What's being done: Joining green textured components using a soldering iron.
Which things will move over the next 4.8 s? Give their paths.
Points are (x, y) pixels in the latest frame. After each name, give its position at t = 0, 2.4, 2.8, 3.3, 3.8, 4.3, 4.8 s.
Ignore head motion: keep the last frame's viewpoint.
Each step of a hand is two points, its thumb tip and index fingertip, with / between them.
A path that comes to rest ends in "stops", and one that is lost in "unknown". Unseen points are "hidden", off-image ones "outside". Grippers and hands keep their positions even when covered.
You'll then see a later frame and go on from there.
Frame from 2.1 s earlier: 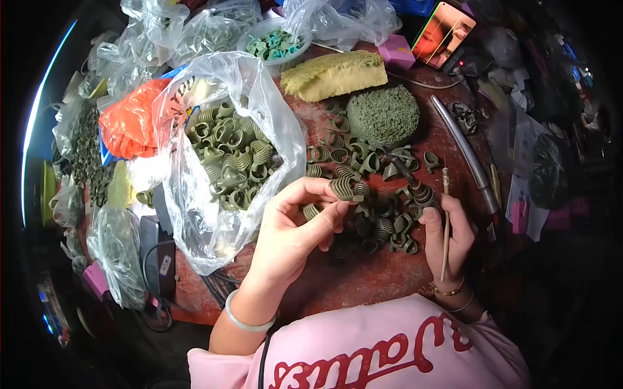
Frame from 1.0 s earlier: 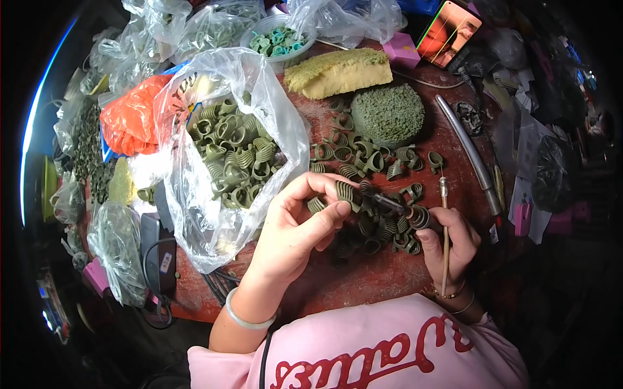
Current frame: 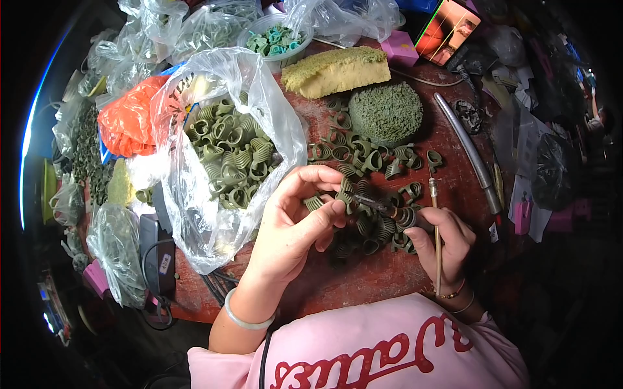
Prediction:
soldering iron: (404, 216) (412, 213) (408, 213) (404, 217) (405, 217) (401, 217) (417, 216)

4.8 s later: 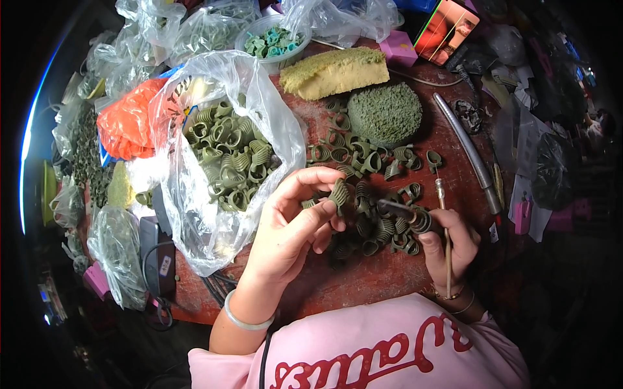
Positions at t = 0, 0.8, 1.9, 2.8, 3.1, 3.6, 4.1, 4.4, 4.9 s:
soldering iron: (416, 218) (414, 215) (414, 221) (423, 205) (421, 203) (420, 203) (422, 193) (426, 186) (420, 111)
wooden-handled craft knife: (447, 235) (446, 235) (446, 237) (449, 232) (448, 230) (447, 229) (446, 229) (445, 225) (442, 149)
green ribbed ring: hidden hidden hidden hidden (363, 215) (350, 202) (344, 196) (345, 192) (331, 181)
left hand: (330, 207)/(334, 175) (328, 204)/(343, 184) (324, 198)/(339, 178) (362, 223)/(377, 193) (358, 227)/(358, 203) (353, 221)/(351, 187) (346, 217)/(344, 180) (344, 210)/(340, 174) (325, 196)/(329, 162)
right hand: (411, 235)/(427, 217) (413, 230)/(430, 214) (411, 237)/(428, 216) (416, 220)/(429, 210) (416, 219)/(428, 210) (414, 219)/(426, 210) (418, 215)/(430, 202) (421, 211)/(432, 198) (426, 130)/(433, 113)

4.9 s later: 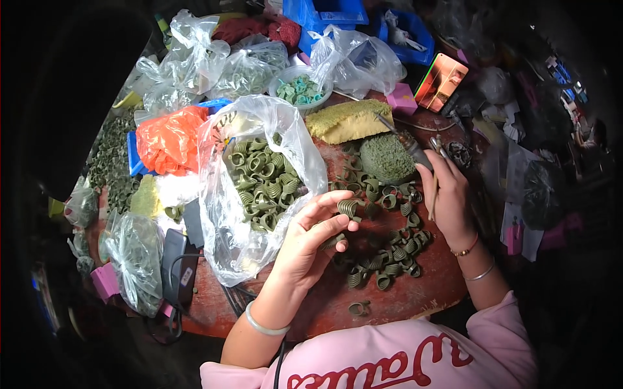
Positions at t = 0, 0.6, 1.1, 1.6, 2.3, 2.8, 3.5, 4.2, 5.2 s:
soldering iron: (417, 153) (465, 209) (450, 224) (442, 238) (454, 200) (446, 213) (440, 216) (437, 219) (460, 221)
wooden-handled craft knife: (435, 183) (428, 214) (435, 221) (430, 229) (436, 210) (433, 215) (431, 218) (428, 220) (437, 218)
green ribbed ring: (348, 208) (363, 227) (367, 222) (368, 226) (368, 226) (369, 227) (370, 231) (369, 233) (366, 224)
left hand: (343, 219)/(346, 194) (356, 225)/(368, 213) (357, 230)/(362, 215) (360, 233)/(362, 222) (361, 237)/(364, 221) (362, 237)/(364, 219) (363, 240)/(364, 225) (363, 240)/(364, 227) (360, 232)/(361, 219)
right hand: (422, 168)/(427, 154) (424, 216)/(411, 205) (416, 225)/(411, 217) (407, 233)/(404, 224) (419, 219)/(408, 218) (414, 220)/(406, 216) (409, 226)/(402, 223) (409, 228)/(401, 222) (421, 223)/(412, 220)

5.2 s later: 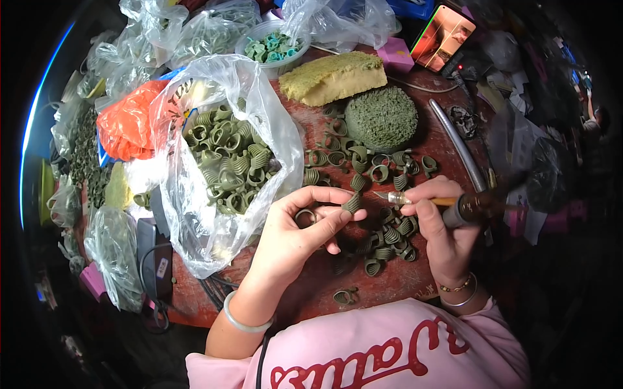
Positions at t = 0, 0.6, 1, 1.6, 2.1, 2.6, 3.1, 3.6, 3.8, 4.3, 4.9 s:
soldering iron: (468, 208) (453, 204) (425, 215) (405, 214) (403, 213) (400, 219) (402, 216) (399, 218) (407, 214) stops
wooden-handled craft knife: (439, 201) (438, 202) (451, 227) (444, 235) stops
green ribbed ring: (351, 203) (347, 197) (340, 194) (342, 195) (341, 195) (342, 194) stops
left hand: (344, 213)/(346, 196) (339, 213)/(341, 187) (334, 209)/(333, 192) (336, 209)/(331, 182) (336, 213)/(332, 184) (336, 210)/(330, 184) (337, 210)/(331, 186) (336, 209)/(331, 187) (333, 207)/(331, 188) stops
right hand: (419, 206)/(408, 201) (409, 207)/(401, 194) (424, 230)/(435, 205) (411, 227)/(425, 210) stops

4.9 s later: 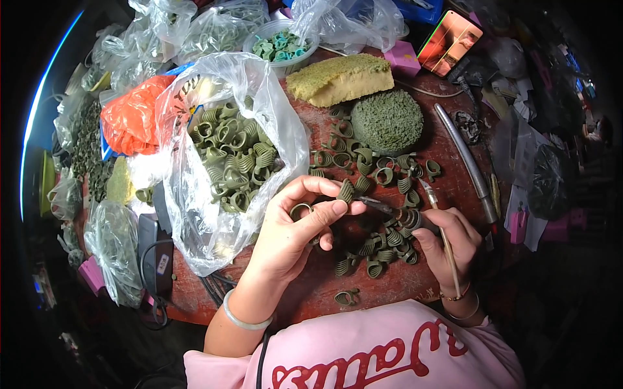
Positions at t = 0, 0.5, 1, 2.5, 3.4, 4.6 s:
soldering iron: (407, 217) (408, 218) (431, 209) (466, 206) (456, 207) (428, 220)
wooden-handled craft knife: (446, 238) (446, 239) (460, 233) (440, 206) (433, 209) (456, 235)
green ribbed ring: (346, 192) (346, 192) (346, 191) (359, 210) (355, 212) (337, 198)
green ribbed ring: (301, 213) (302, 214) (301, 214) (312, 223) (309, 222) (303, 235)
left hand: (339, 205)/(336, 191) (339, 205)/(336, 193) (336, 203)/(338, 189) (355, 226)/(353, 209) (350, 221)/(347, 214) (316, 193)/(344, 177)
right hand: (411, 229)/(427, 215) (411, 229)/(427, 215) (430, 222)/(439, 210) (420, 208)/(408, 202) (410, 216)/(398, 212) (422, 233)/(439, 213)

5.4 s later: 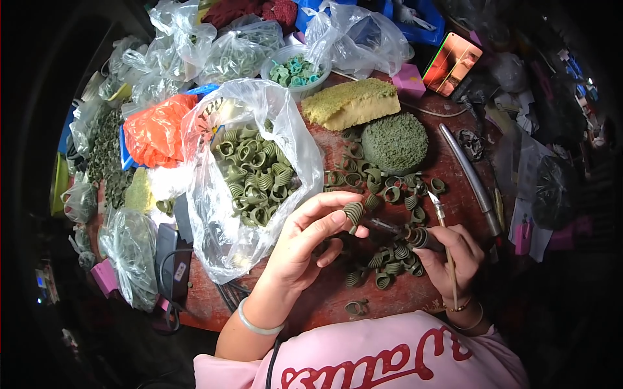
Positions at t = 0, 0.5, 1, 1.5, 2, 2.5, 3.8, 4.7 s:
soldering iron: (415, 236) (412, 237) (441, 191) (414, 190) (414, 197) (410, 217) (419, 204) (426, 232)
wooden-handled craft knife: (447, 249) (446, 250) (458, 227) (440, 213) (440, 225) (433, 248) (436, 243) (454, 249)
green ribbed ring: (319, 245) (319, 238) (326, 248) (334, 226) (335, 230) (337, 241) (337, 243) (321, 232)
green ribbed ring: hidden hidden hidden hidden (408, 209) (375, 232) (380, 229) (356, 214)
left hand: (339, 216)/(352, 197) (342, 218)/(354, 200) (338, 216)/(356, 205) (349, 228)/(353, 225) (357, 235)/(355, 223) (369, 240)/(375, 227) (376, 245)/(374, 220) (354, 229)/(358, 204)
right hand: (414, 248)/(432, 230) (413, 250)/(429, 231) (431, 209)/(441, 198) (418, 213)/(430, 198) (408, 217)/(424, 204) (387, 237)/(402, 228) (390, 238)/(408, 230) (425, 242)/(437, 228)

